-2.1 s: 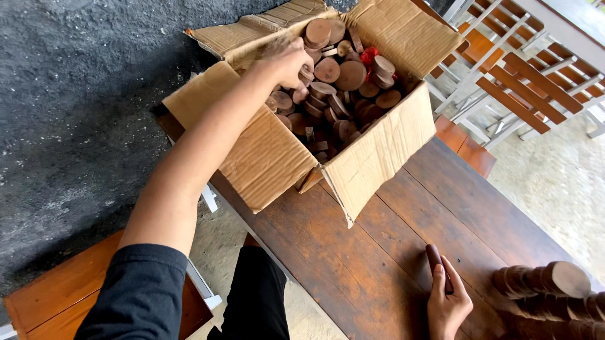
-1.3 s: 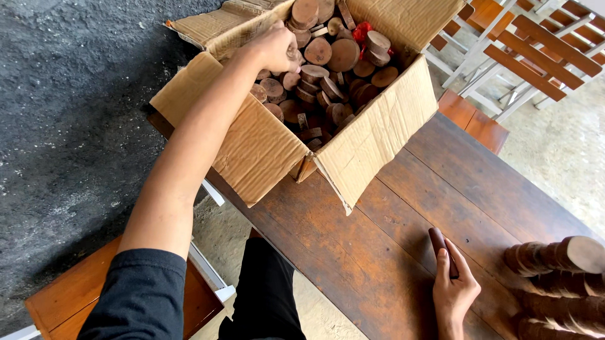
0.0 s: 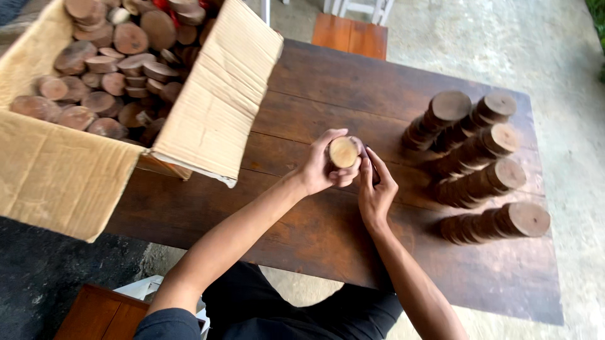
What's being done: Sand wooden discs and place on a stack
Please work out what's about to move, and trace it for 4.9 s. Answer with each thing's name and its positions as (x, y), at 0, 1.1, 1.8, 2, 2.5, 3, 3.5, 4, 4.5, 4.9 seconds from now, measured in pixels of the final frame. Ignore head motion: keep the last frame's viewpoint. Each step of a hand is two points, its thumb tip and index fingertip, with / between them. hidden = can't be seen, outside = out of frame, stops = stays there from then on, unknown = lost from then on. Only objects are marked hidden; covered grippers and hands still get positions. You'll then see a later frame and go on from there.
purple sandpaper roll: (371, 168) (341, 170) (330, 177) (336, 172) (332, 173) (328, 175) (323, 178) (330, 173) (327, 176) (323, 176)
small pale-faced wooden disc: (343, 152) (328, 168) (329, 172) (328, 175) (327, 173) stops
left hand: (344, 127)/(357, 151) (329, 145)/(339, 171) (335, 154)/(343, 176) (332, 157)/(341, 177) (335, 154)/(341, 175) (333, 154)/(340, 175) (333, 155)/(341, 176) (332, 153)/(340, 173) stops
right hand: (366, 160)/(367, 149) (339, 179)/(340, 160) (333, 188)/(327, 172) (340, 181)/(334, 163) (336, 183)/(329, 168) (332, 186)/(325, 173) (328, 189)/(321, 176) (334, 184)/(327, 169) (333, 185)/(327, 172) (330, 188)/(322, 175)

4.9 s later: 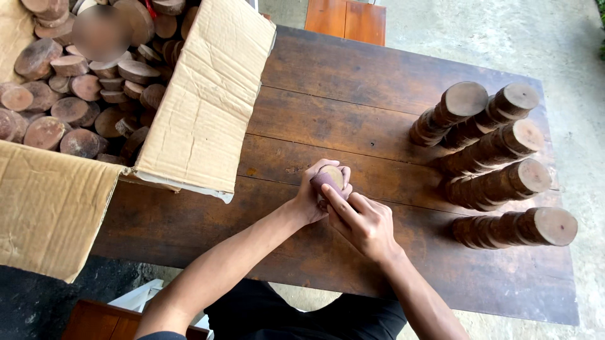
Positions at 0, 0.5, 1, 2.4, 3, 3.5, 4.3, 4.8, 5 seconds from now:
purple sandpaper roll: (328, 192) (334, 189) (338, 187) (347, 180) (338, 184) (337, 185) (345, 182) (343, 181) (329, 194)
right hand: (335, 205)/(327, 192) (336, 205)/(329, 190) (342, 196)/(339, 179) (350, 192)/(342, 175) (341, 199)/(335, 183) (340, 201)/(334, 185) (346, 195)/(340, 179) (345, 197)/(337, 180) (337, 210)/(329, 195)

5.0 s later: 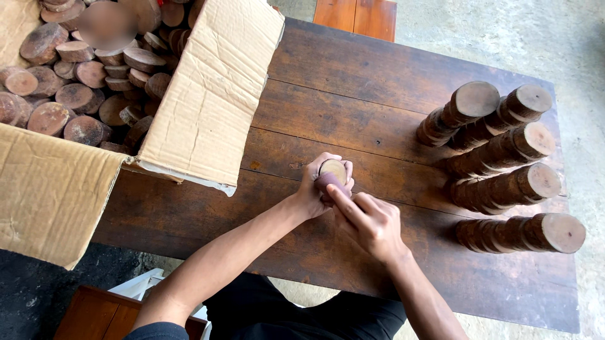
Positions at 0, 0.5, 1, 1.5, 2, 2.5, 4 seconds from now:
purple sandpaper roll: (334, 191) (334, 193) (337, 188) (344, 184) (348, 183) (351, 184) (355, 181)
right hand: (341, 207)/(333, 191) (342, 206)/(335, 192) (345, 203)/(338, 188) (350, 201)/(343, 186) (353, 201)/(345, 184) (355, 200)/(347, 185) (359, 198)/(351, 182)

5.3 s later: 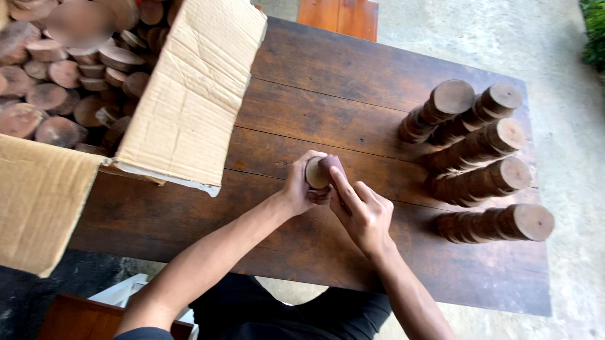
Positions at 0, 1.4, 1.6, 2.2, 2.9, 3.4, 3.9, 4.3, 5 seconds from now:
purple sandpaper roll: (335, 176) (331, 173) (327, 176) (314, 185) (337, 167) (333, 169) (331, 169) (332, 168) (321, 178)
right hand: (336, 191)/(330, 175) (334, 189)/(328, 171) (330, 192)/(322, 175) (319, 201)/(311, 186) (337, 184)/(333, 163) (334, 186)/(329, 166) (331, 186)/(326, 166) (333, 184)/(328, 164) (325, 194)/(317, 176)

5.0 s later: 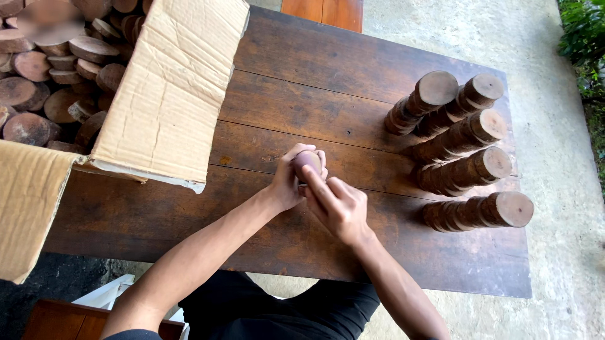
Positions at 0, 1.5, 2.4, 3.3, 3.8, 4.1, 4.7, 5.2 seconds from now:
purple sandpaper roll: (309, 172) (309, 154) (306, 171) (287, 165) (288, 165) (285, 168) (287, 169) (340, 157)
small pale-faced wooden disc: (308, 164) (442, 78) (428, 83) stops
reddish-brown wooden disc: hidden hidden hidden outside outside outside (199, 145) (301, 152)
left hand: (312, 143)/(321, 165) (463, 101)/(448, 87) (364, 69)/(354, 45) outside outside (23, 13)/outside (172, 110)/(213, 119) (294, 125)/(317, 148)
right hand: (314, 187)/(306, 169) (321, 182)/(328, 187) (304, 176)/(299, 158) (287, 171)/(285, 153) (287, 172)/(286, 154) (285, 173)/(284, 156) (281, 174)/(278, 156) (342, 160)/(344, 139)

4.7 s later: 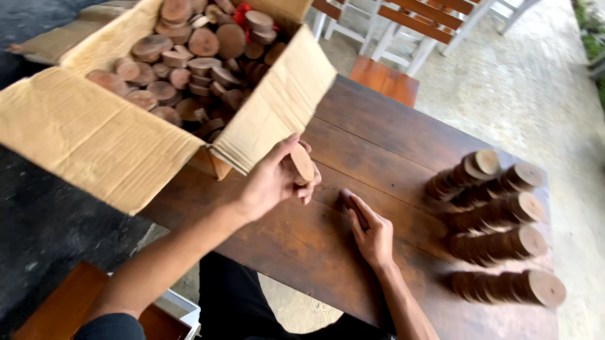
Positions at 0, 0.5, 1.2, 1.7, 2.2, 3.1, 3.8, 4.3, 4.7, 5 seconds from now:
purple sandpaper roll: (354, 207) (409, 204) (386, 207) (379, 209) (378, 207) (375, 203) (368, 205) (358, 209) (361, 207) (372, 201)
reddish-brown wooden disc: (300, 164) (365, 196) (359, 204) stops
left hand: (292, 132)/(314, 147) (364, 171)/(382, 195) (361, 187)/(372, 203) (364, 187)/(371, 205) (363, 189)/(367, 206) stops
right hand: (347, 210)/(348, 192) (410, 207)/(416, 189) (384, 215)/(391, 195) (376, 217)/(379, 196) (373, 215)/(376, 196) (373, 213)/(373, 196) (366, 217)/(365, 202) (358, 222)/(356, 207) (358, 219)/(356, 204) (370, 212)/(369, 195)

